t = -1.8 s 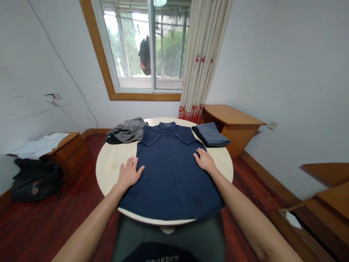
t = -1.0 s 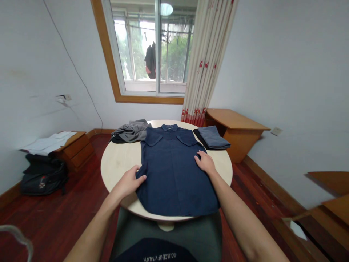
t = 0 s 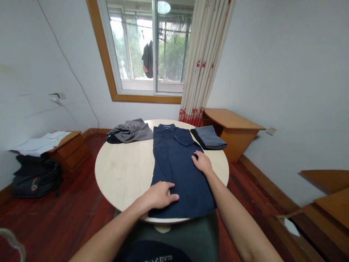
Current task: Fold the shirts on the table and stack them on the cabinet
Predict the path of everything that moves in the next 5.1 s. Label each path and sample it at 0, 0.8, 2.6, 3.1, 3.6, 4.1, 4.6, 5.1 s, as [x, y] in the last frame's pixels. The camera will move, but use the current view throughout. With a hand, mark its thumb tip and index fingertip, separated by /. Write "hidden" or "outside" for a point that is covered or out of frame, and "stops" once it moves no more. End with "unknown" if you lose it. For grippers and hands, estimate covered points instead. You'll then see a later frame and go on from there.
navy polo shirt: [179, 167] [178, 168] [178, 168] [175, 167] [168, 161] [167, 157] [170, 164] [171, 163]
left hand: [177, 192]/[175, 184] [150, 201]/[157, 195] unknown
right hand: [193, 156]/[194, 153] [192, 156]/[194, 153] [152, 132]/[156, 130] [151, 123]/[153, 123] [144, 139]/[145, 136] [136, 193]/[135, 177] [195, 169]/[198, 164] [200, 173]/[195, 168]

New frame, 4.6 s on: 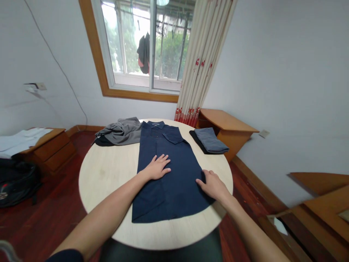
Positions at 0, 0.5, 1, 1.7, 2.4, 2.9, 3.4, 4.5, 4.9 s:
navy polo shirt: [168, 169] [168, 168] [158, 161] [160, 157] [158, 157] [160, 162] [157, 156] [161, 167] [161, 167]
left hand: [170, 168]/[171, 160] [171, 170]/[172, 164] [176, 173]/[180, 170] [183, 193]/[187, 191] [181, 197]/[187, 198] unknown
right hand: [197, 177]/[200, 170] [204, 183]/[198, 176] [172, 183]/[170, 184] [173, 130]/[175, 131] [160, 129]/[162, 128] [157, 132]/[160, 129] [165, 122]/[164, 123] [177, 213]/[167, 191] [187, 180]/[180, 173]

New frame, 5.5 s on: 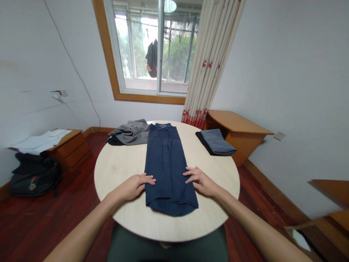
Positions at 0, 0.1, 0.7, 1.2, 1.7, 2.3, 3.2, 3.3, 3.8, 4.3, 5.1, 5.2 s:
navy polo shirt: [166, 167] [167, 174] [170, 152] [169, 159] [169, 158] [168, 156] [169, 156] stops
left hand: [145, 185]/[157, 186] [146, 190]/[157, 192] [156, 133]/[155, 137] [160, 143]/[155, 146] [157, 135]/[155, 138] [155, 148]/[149, 144] [161, 167]/[162, 165] [168, 167]/[169, 161] [164, 161]/[161, 153] [166, 145]/[165, 139] [153, 145]/[152, 140] [151, 147]/[151, 142]
right hand: [189, 184]/[185, 185] [190, 190]/[186, 193] [185, 136]/[186, 141] [181, 145]/[181, 146] [180, 138]/[180, 141] [183, 149]/[185, 146] [177, 168]/[176, 162] [169, 166]/[168, 157] [174, 157]/[177, 149] [168, 143]/[168, 138] [186, 146]/[188, 143] [188, 149]/[189, 145]

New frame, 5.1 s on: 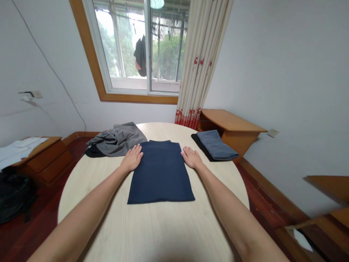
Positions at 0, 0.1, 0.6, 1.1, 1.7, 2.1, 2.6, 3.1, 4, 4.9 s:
navy polo shirt: [161, 172] [161, 172] [161, 176] [160, 170] [164, 163] [162, 163] [163, 164] [164, 164] [166, 178] [166, 178]
left hand: [142, 153]/[141, 147] [140, 157]/[140, 150] [136, 184]/[146, 170] [141, 174]/[142, 175] [147, 162]/[141, 150] [144, 161]/[141, 156] [143, 180]/[133, 179] [142, 177]/[131, 178] [142, 160]/[136, 168] [145, 163]/[146, 160]
right hand: [181, 152]/[183, 148] [184, 155]/[185, 150] [188, 184]/[177, 169] [185, 164]/[181, 164] [183, 161]/[186, 158] [184, 159]/[185, 160] [186, 169]/[193, 172] [188, 170]/[196, 173] [183, 158]/[187, 164] [182, 158]/[180, 152]

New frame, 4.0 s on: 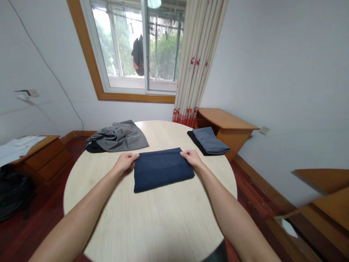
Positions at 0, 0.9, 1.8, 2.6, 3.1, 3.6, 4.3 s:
navy polo shirt: [162, 169] [162, 169] [163, 166] [161, 169] [159, 167] [161, 174] [156, 183]
left hand: [140, 154]/[135, 161] [143, 157]/[144, 154] [165, 174]/[165, 163] [152, 165]/[145, 155] [139, 168]/[143, 168] [149, 159]/[145, 151] [145, 152]/[149, 151]
right hand: [178, 152]/[182, 157] [178, 152]/[176, 147] [160, 163]/[156, 155] [173, 156]/[173, 151] [171, 169]/[174, 171] [169, 162]/[169, 156] [164, 161]/[162, 154]

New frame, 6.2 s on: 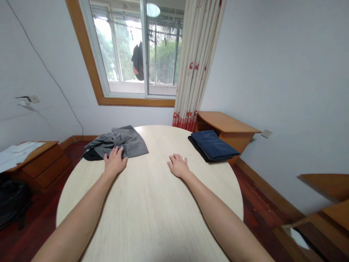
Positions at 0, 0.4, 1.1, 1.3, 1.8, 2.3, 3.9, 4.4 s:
gray printed T-shirt: [119, 142] [119, 143] [120, 147] [124, 151] [132, 156] [149, 169] [165, 163] [148, 162]
left hand: [126, 157]/[124, 149] [125, 156]/[123, 152] [148, 165]/[152, 166] [152, 172]/[157, 169] [106, 152]/[110, 150] [148, 163]/[155, 160] [145, 163]/[145, 161] [112, 150]/[107, 144]
right hand: [169, 162]/[169, 158] [169, 163]/[170, 158] [166, 166]/[167, 149] [161, 172]/[156, 163] [166, 165]/[161, 164] [161, 171]/[157, 162] [175, 152]/[172, 151] [179, 153]/[181, 149]

